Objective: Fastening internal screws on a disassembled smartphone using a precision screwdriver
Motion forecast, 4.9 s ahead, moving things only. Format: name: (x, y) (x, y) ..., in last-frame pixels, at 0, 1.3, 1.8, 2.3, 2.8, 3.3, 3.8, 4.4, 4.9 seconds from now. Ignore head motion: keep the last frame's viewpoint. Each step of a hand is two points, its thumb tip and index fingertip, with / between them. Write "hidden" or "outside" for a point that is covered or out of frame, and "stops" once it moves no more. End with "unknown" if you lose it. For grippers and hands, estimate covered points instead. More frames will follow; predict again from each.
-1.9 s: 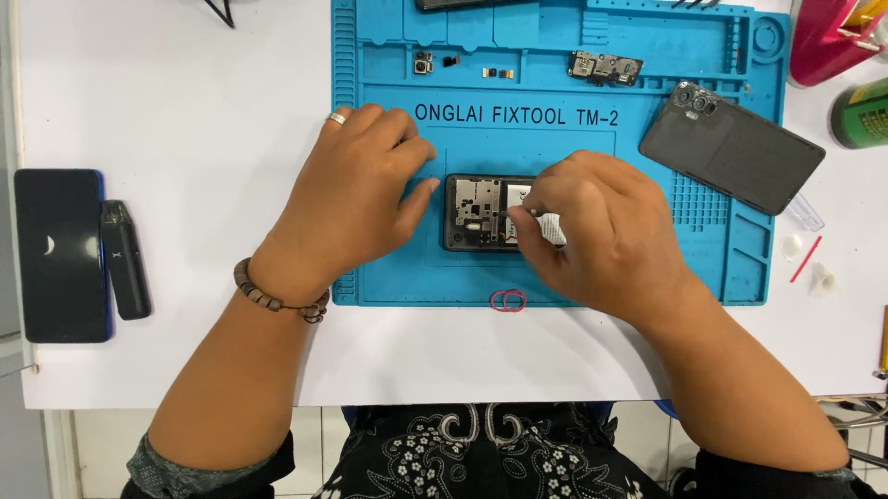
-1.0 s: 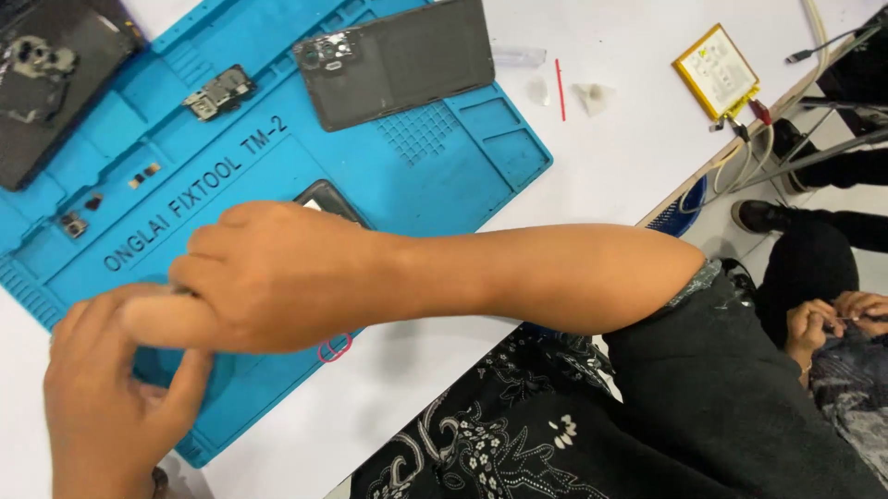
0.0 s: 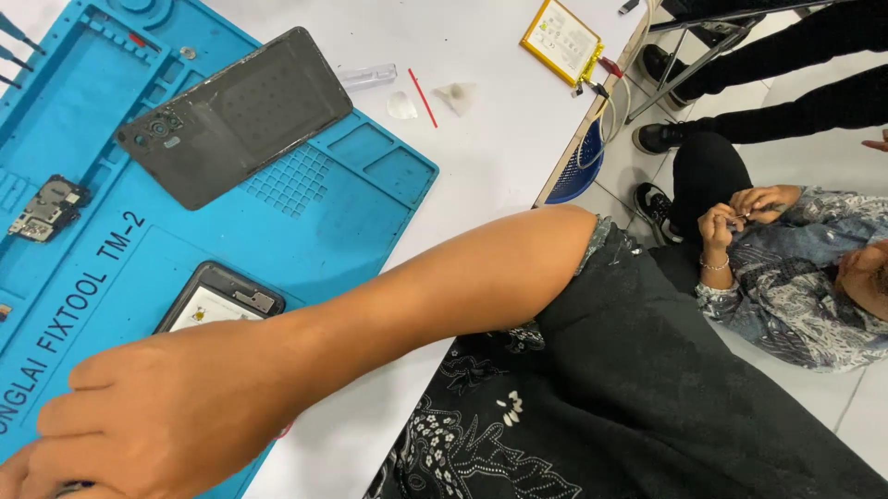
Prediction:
grey precision screwdriver: hidden (78, 445) (88, 436) (38, 476) (66, 462) (114, 423) (104, 467) (98, 485) (104, 493)
left hand: (65, 427)/(49, 423) (72, 483)/outside (81, 478)/outside (125, 466)/(67, 469) outside outside (23, 489)/outside (23, 488)/outside (38, 486)/(14, 488)
right hand: (74, 492)/(40, 482) (81, 459)/(67, 432) (91, 443)/(65, 430) (56, 464)/outside (60, 449)/(22, 453) (114, 417)/(78, 419) (93, 478)/(94, 460) (114, 476)/(71, 498) (103, 481)/outside

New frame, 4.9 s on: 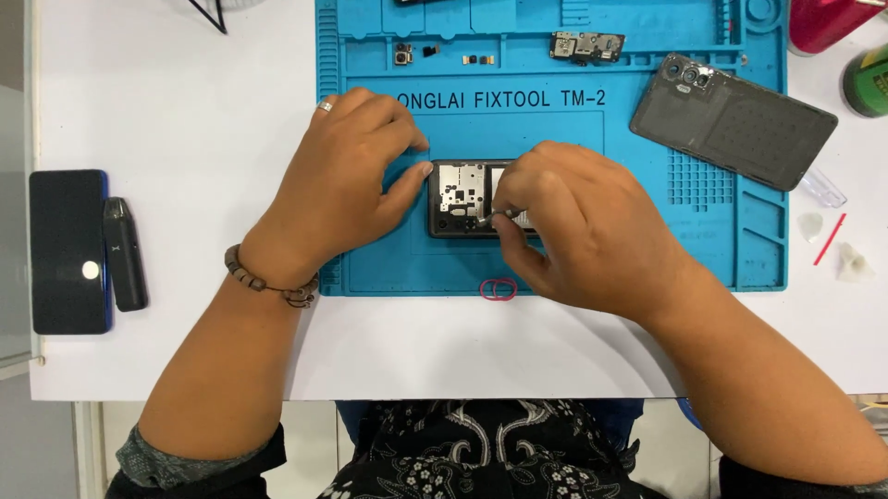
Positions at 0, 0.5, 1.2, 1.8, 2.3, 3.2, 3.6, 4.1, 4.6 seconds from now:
right hand: (504, 207)/(510, 204) (489, 210)/(512, 210) (500, 212)/(508, 211) (493, 204)/(508, 207) (485, 209)/(522, 204) (503, 217)/(507, 199) (498, 206)/(519, 203) (490, 211)/(530, 196) (484, 220)/(529, 188)

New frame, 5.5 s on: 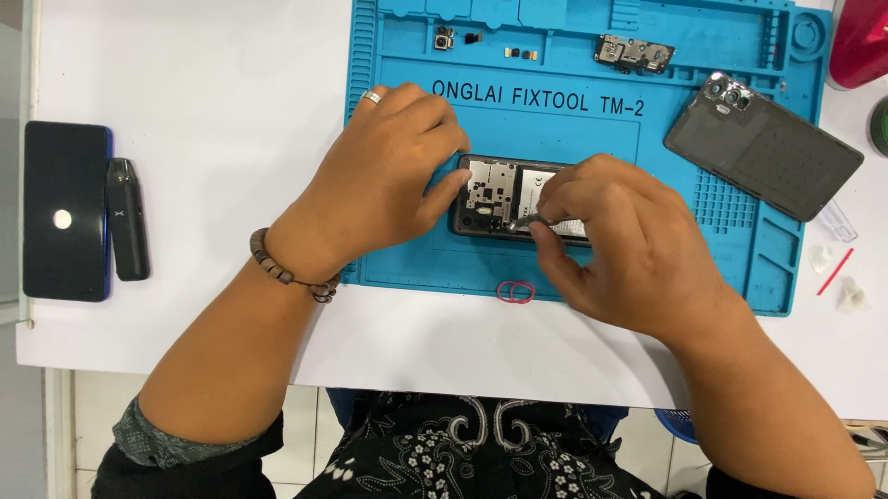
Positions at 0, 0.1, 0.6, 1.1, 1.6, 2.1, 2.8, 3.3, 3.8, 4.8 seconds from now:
grey precision screwdriver: (534, 220) (532, 223) (535, 220) (557, 219) (561, 214) (569, 206) (551, 209) (545, 216) (504, 231) (528, 229)
left hand: (464, 177)/(455, 157) (463, 176)/(455, 158) (464, 177)/(455, 157) (463, 178)/(456, 155) (464, 179)/(457, 156) (481, 212)/(484, 182) (420, 143)/(413, 147) (407, 136)/(404, 149) (427, 132)/(423, 123) (456, 177)/(453, 147)
right hand: (543, 218)/(558, 211) (556, 224)/(554, 214) (544, 216)/(559, 213) (529, 215)/(566, 212) (530, 213)/(569, 202) (554, 209)/(585, 195) (537, 211)/(570, 187) (521, 212)/(550, 196) (516, 232)/(525, 237) (504, 230)/(545, 222)

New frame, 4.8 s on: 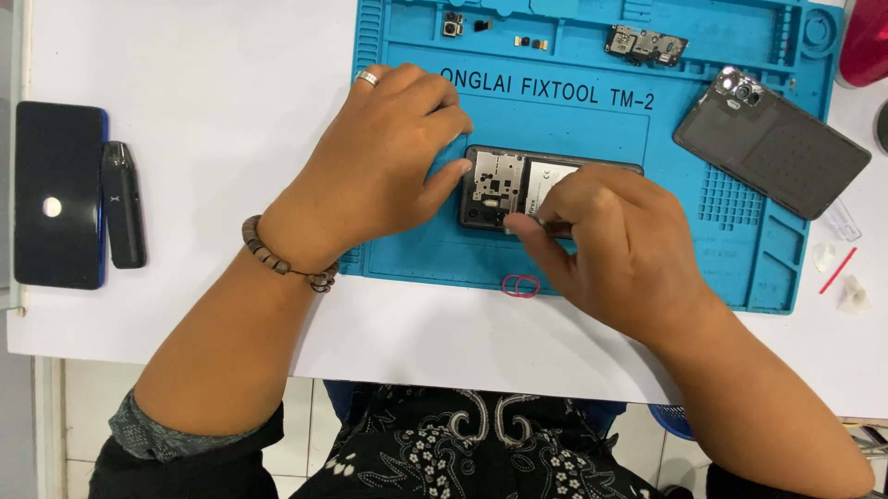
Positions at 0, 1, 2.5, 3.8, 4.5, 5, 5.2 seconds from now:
grey precision screwdriver: (538, 222) (517, 223) (532, 224) (518, 223) stops
right hand: (513, 223)/(557, 215) (511, 242)/(542, 219) (518, 222)/(556, 221) (540, 223)/(547, 225) (533, 232)/(543, 224) (541, 224)/(549, 227) (507, 248)/(550, 219)

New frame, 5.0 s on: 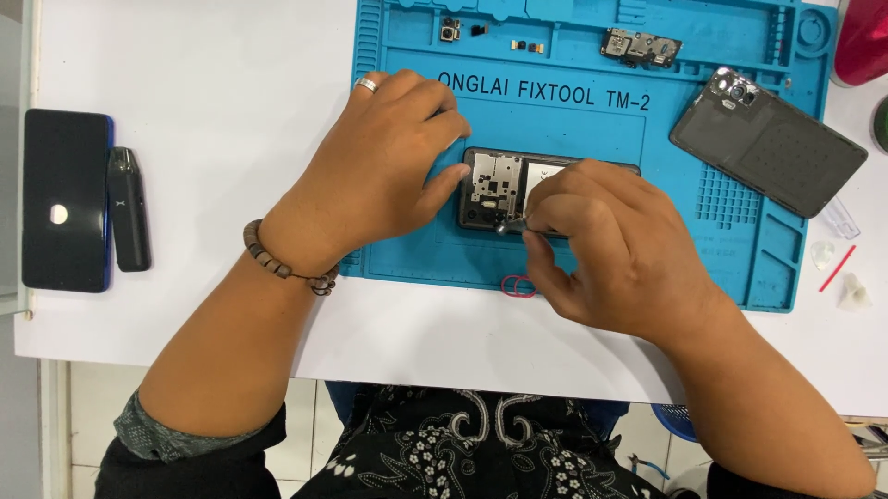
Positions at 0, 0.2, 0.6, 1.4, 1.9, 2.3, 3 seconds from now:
grey precision screwdriver: (516, 225) (519, 225) (521, 224) (513, 225) (524, 223) (542, 224) (597, 180)
left hand: (461, 175)/(458, 140) (460, 174)/(459, 141) (461, 175)/(459, 141) (460, 175)/(459, 142) (461, 175)/(458, 141) (462, 175)/(460, 141) (495, 197)/(473, 199)
right hand: (538, 223)/(545, 225) (505, 247)/(546, 218) (522, 221)/(546, 224) (545, 227)/(542, 229) (525, 224)/(547, 222) (510, 237)/(562, 214) (581, 185)/(640, 170)

